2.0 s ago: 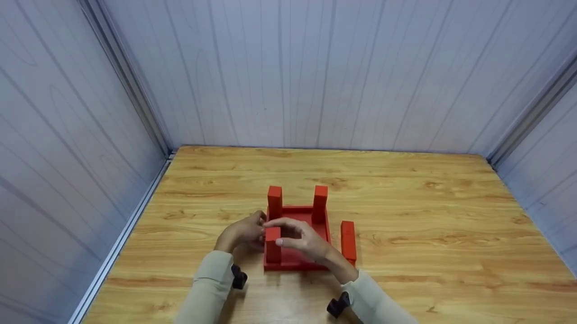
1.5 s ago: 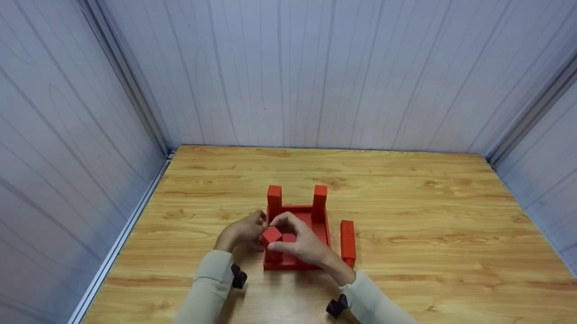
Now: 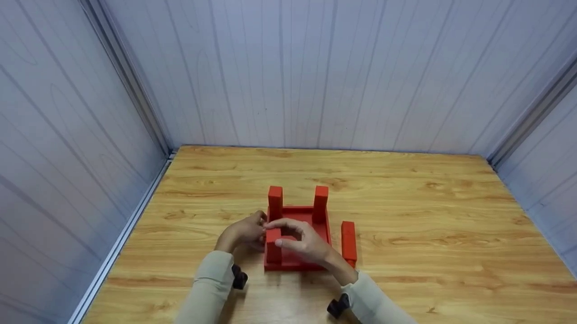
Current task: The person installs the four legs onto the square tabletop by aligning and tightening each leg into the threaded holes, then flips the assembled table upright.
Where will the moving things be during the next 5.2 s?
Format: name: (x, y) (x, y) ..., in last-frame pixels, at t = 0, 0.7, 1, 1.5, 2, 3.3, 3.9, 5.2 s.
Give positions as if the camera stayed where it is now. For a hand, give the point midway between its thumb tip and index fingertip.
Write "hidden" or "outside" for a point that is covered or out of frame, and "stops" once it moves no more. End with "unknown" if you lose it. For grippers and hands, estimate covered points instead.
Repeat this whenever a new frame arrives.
right hand: (268, 233) (268, 233) (268, 232) (268, 234) (268, 230) (270, 231) (269, 231) (304, 226)

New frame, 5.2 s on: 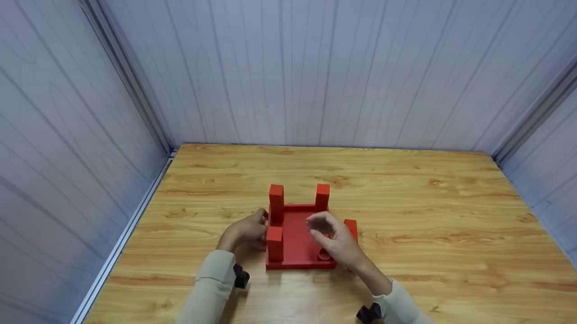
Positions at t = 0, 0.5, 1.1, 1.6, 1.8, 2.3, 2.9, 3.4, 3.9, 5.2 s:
red square table leg: (352, 238) (352, 238) (352, 238) (352, 238) (352, 238) (351, 242) (353, 241) (351, 238) (349, 231) (330, 235)
right hand: (305, 224) (322, 224) (334, 223) (343, 225) (345, 225) (347, 226) (351, 226) (350, 227) (348, 221) (330, 227)

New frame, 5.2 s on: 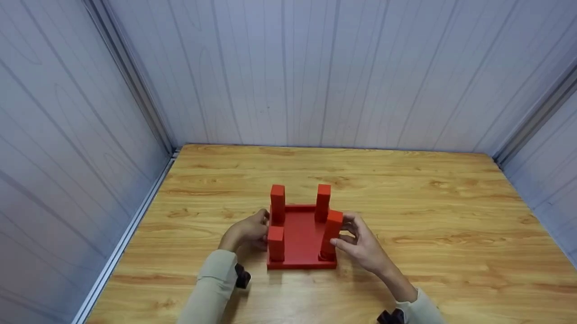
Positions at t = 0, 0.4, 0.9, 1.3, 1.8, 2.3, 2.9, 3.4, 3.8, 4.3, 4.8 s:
right hand: (330, 228) (328, 234) (324, 236) (322, 238) (323, 238) (321, 238) (324, 234) (323, 238) stops

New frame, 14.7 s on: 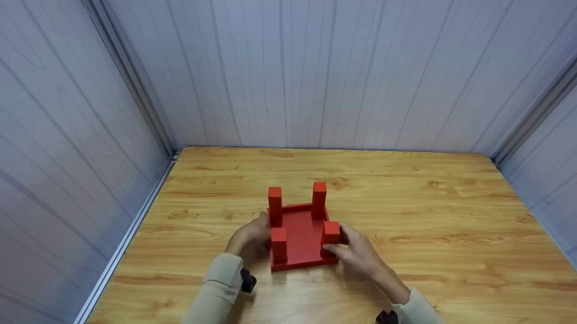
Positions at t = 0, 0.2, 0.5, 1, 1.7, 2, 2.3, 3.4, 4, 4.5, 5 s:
red square tabletop with attached legs: (301, 236) (301, 236) (301, 236) (301, 236) (301, 235) (302, 236) (304, 235) (313, 223) (315, 223) (319, 213) (325, 197)
red square table leg: (279, 245) (279, 245) (279, 245) (279, 245) (278, 245) (280, 246) (281, 245) (288, 257) (287, 259) (289, 256) (293, 238)
red square table leg: (330, 239) (330, 240) (330, 239) (330, 239) (329, 240) (331, 240) (331, 240) (342, 258) (340, 263) (340, 262) (341, 251)
left hand: (272, 222) (272, 221) (272, 222) (273, 225) (272, 222) (273, 224) (274, 224) (281, 208) (282, 208) (279, 201) (261, 191)
right hand: (322, 236) (322, 236) (322, 236) (322, 235) (339, 214) (343, 212) (350, 208) (344, 212) (339, 218) (347, 214) (354, 203)

